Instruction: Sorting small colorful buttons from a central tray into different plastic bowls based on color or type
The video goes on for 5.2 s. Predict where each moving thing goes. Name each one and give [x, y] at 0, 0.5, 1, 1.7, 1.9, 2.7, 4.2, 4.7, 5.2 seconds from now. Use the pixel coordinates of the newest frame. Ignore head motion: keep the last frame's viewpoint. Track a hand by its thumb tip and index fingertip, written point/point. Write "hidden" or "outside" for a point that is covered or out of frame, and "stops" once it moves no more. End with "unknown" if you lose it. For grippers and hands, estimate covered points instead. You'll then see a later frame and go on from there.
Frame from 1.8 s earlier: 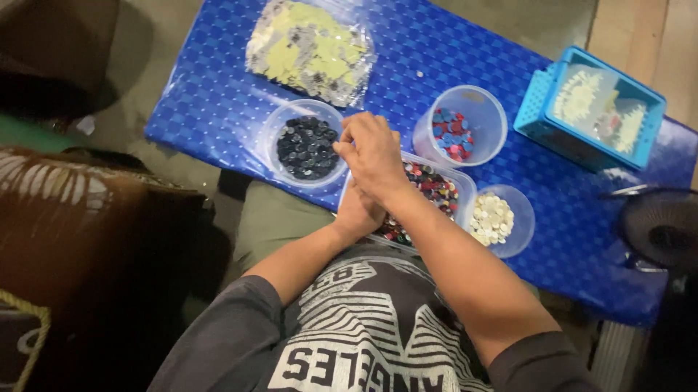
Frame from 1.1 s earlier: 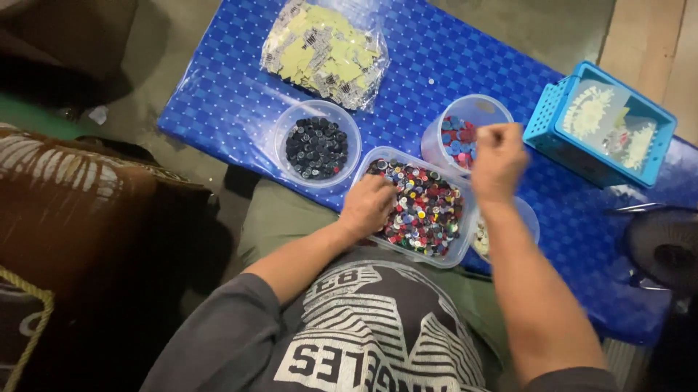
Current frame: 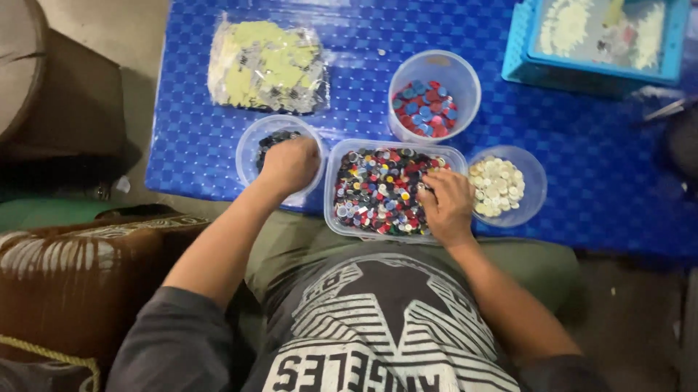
left hand: [314, 160]/[310, 159] [388, 151]/[385, 141] [374, 193]/[372, 189] [375, 192]/[373, 187] [374, 191]/[373, 187] [375, 193]/[374, 188] [377, 192]/[375, 182] [385, 186]/[376, 186] [379, 192]/[374, 193]
right hand: [418, 189]/[422, 180] [422, 187]/[424, 177] [415, 173]/[420, 168] [437, 179]/[429, 176] [436, 168]/[429, 161] [414, 183]/[416, 181] [418, 198]/[421, 190] stops

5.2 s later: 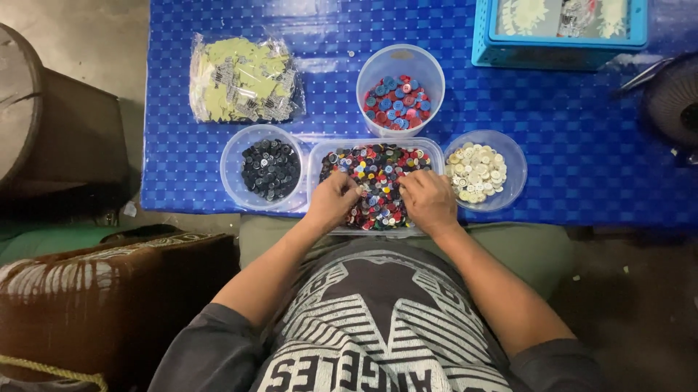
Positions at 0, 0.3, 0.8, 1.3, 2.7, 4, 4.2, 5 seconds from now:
cream button: [359, 191] [376, 202] [395, 193] [492, 163] hidden hidden hidden hidden
left hand: [359, 190]/[355, 191] [374, 203]/[370, 203] [372, 202]/[373, 196] [351, 198]/[353, 195] [355, 181]/[349, 181] [352, 199]/[351, 185] [344, 189]/[347, 179] [369, 202]/[361, 185]
right hand: [399, 188]/[400, 182] [381, 201]/[373, 190] [397, 192]/[397, 185] [494, 166]/[498, 162] [401, 190]/[404, 188] [397, 194]/[398, 183] [408, 182]/[406, 181] [393, 194]/[393, 185]

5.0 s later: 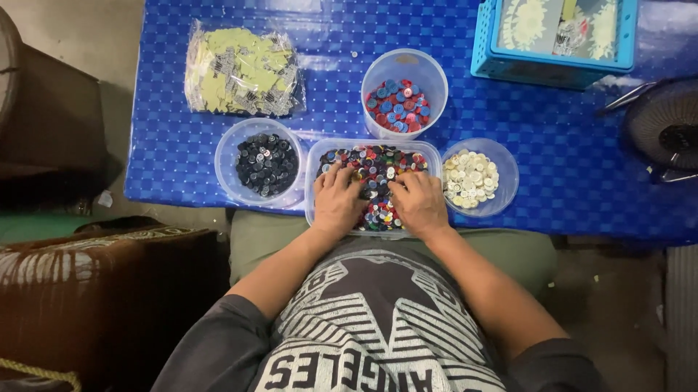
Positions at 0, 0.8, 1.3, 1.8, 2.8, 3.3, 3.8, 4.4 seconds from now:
left hand: [366, 203]/[360, 185] [350, 189]/[349, 189] [351, 188]/[348, 185] [268, 165]/[264, 165] [362, 192]/[356, 192] [399, 101]/[390, 103] [365, 146]/[369, 140] [344, 189]/[347, 188]
right hand: [392, 195]/[391, 186] [393, 193]/[397, 184] [392, 192]/[398, 185] [390, 191]/[397, 185] [397, 191]/[396, 185] [397, 186]/[403, 189] [410, 182]/[401, 174] [395, 180]/[388, 170]

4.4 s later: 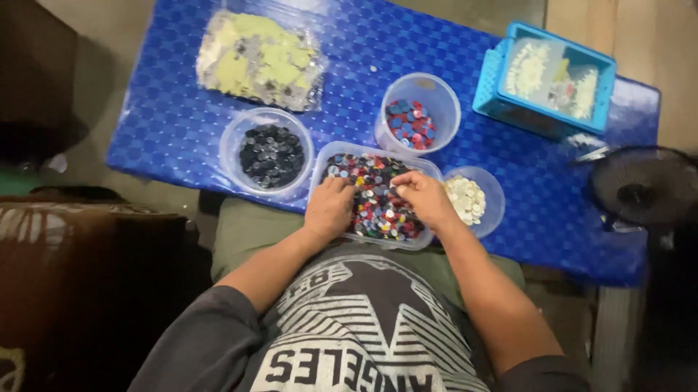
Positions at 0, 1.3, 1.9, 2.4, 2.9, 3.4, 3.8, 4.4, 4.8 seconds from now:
large red button: hidden [405, 199] [426, 165] hidden hidden hidden hidden hidden hidden
left hand: [351, 192]/[354, 192] [351, 195]/[355, 190] [352, 194]/[356, 189] [354, 195]/[355, 191] [353, 195]/[351, 196] [347, 198]/[344, 198] [354, 168]/[361, 178] [292, 158]/[290, 146] [338, 183]/[342, 179]
right hand: [403, 191]/[397, 181] [416, 198]/[404, 192] [430, 173]/[426, 157] [450, 123]/[442, 112] [317, 145]/[310, 133] [389, 165]/[385, 154] [404, 207]/[402, 199] [403, 207]/[403, 200] [394, 211]/[396, 204]

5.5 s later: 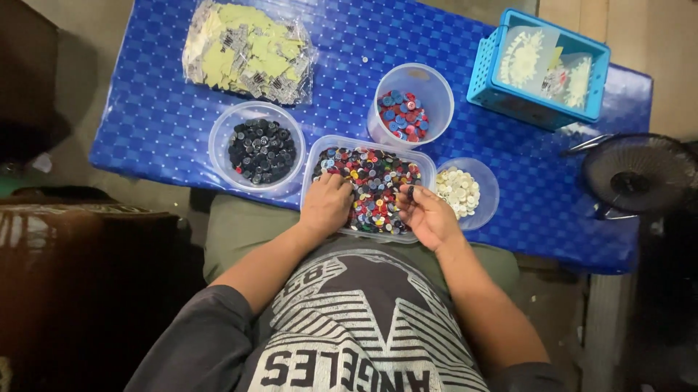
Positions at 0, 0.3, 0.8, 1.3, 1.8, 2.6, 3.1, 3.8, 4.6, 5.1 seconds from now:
black button: [410, 193] [392, 180] hidden hidden hidden hidden hidden hidden hidden hidden
left hand: [350, 195]/[347, 191] [352, 196]/[348, 192] [349, 197]/[345, 194] [344, 180]/[344, 177] [239, 157]/[241, 162] [244, 155]/[243, 155] [271, 141]/[271, 141] [353, 191]/[352, 189] [349, 199]/[349, 193] [351, 200]/[349, 194]
right hand: [414, 191]/[402, 188] [397, 178]/[385, 176] [348, 160]/[347, 147] [390, 208]/[393, 196] [387, 205]/[393, 194] [386, 205]/[392, 195] [386, 202]/[392, 194] [390, 207]/[389, 199] [415, 185]/[404, 186] [400, 192]/[396, 189]

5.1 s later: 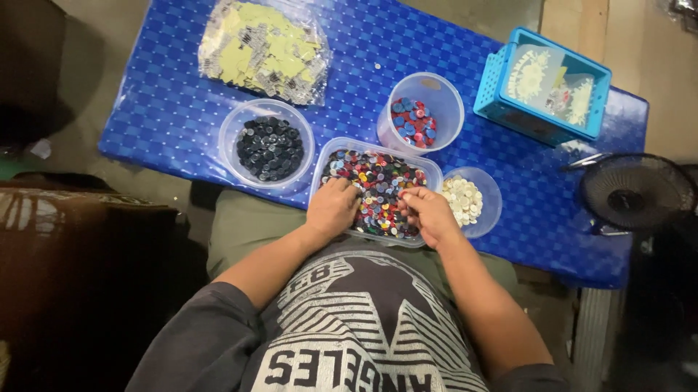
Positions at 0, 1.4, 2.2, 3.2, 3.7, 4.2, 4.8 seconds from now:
right hand: [406, 196]/[402, 193] [389, 210]/[390, 210] [407, 204]/[395, 200] [391, 213]/[397, 212] [409, 203]/[402, 202] [405, 207]/[396, 203] [401, 202]/[399, 201]

